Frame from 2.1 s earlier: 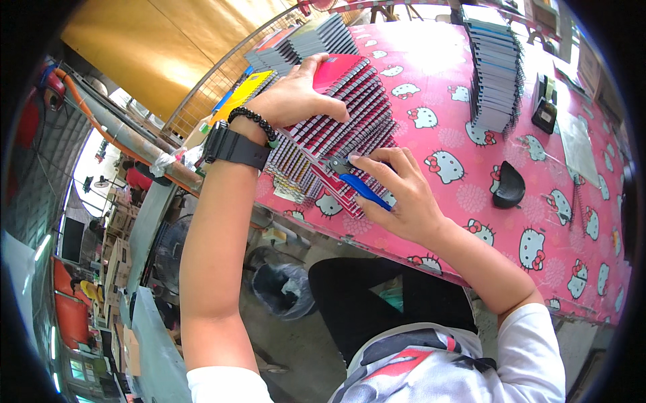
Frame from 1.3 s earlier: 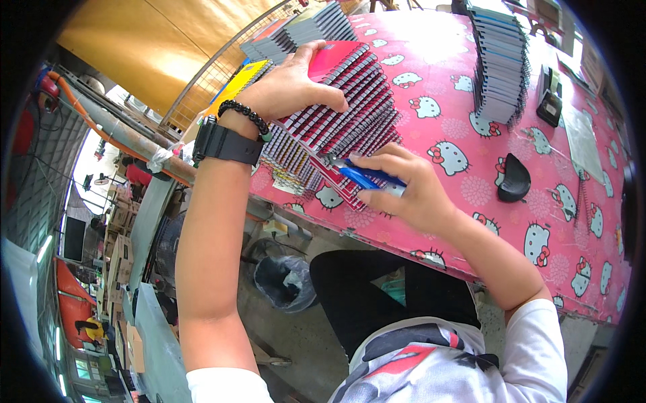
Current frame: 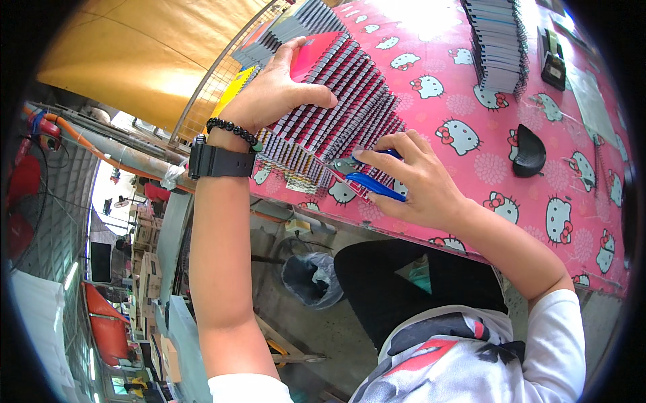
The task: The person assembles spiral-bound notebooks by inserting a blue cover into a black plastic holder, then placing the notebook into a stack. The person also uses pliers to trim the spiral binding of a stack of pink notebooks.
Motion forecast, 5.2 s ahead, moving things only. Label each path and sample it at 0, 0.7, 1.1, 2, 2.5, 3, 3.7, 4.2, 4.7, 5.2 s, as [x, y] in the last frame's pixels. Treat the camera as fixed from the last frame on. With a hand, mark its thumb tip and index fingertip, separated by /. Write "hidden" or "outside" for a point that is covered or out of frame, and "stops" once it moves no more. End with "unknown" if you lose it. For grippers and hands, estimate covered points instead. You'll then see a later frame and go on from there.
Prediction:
blue-handled cutting pliers: [364, 173] [365, 177] [371, 200] [375, 176] [379, 189] [384, 178] [386, 179] [391, 179] [395, 183] [386, 200]
right hand: [381, 194]/[363, 155] [380, 197]/[367, 158] [375, 212]/[366, 188] [382, 200]/[373, 162] [377, 184]/[369, 189] [396, 198]/[384, 163] [398, 194]/[385, 163] [405, 195]/[390, 161] [400, 199]/[393, 173] [385, 202]/[380, 198]

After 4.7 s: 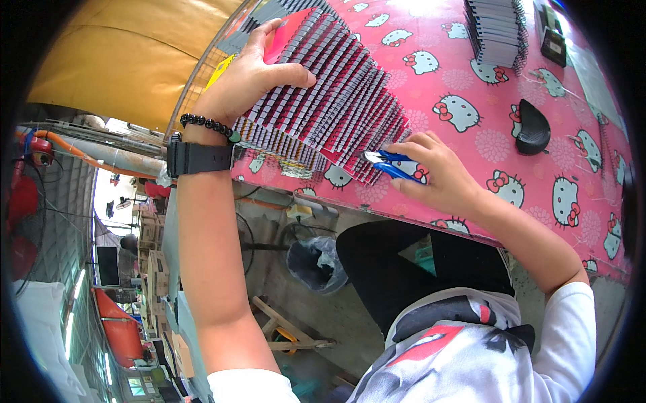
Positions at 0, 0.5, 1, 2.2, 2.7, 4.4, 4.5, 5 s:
blue-handled cutting pliers: [392, 164] [383, 182] [382, 177] [396, 182] [399, 192] [394, 183] stops
right hand: [397, 181]/[388, 153] [382, 184]/[377, 180] [389, 193]/[380, 163] [399, 196]/[393, 178] [400, 192]/[392, 191] [400, 197]/[387, 177] [402, 198]/[387, 173] [403, 198]/[385, 168]

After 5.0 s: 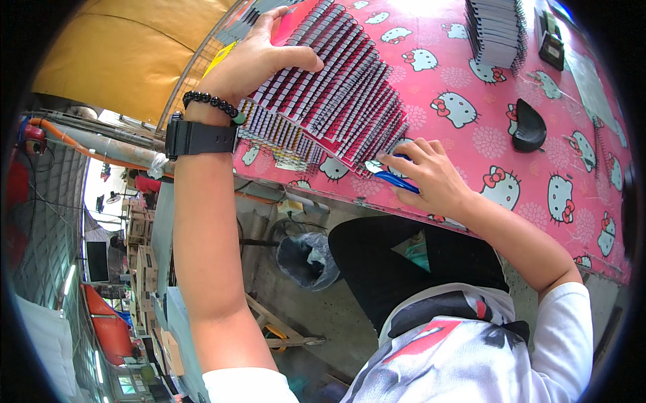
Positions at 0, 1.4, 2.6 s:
blue-handled cutting pliers: [393, 173] [399, 178] [398, 185]
right hand: [400, 191]/[383, 160] [403, 191]/[394, 171] [408, 202]/[394, 174]

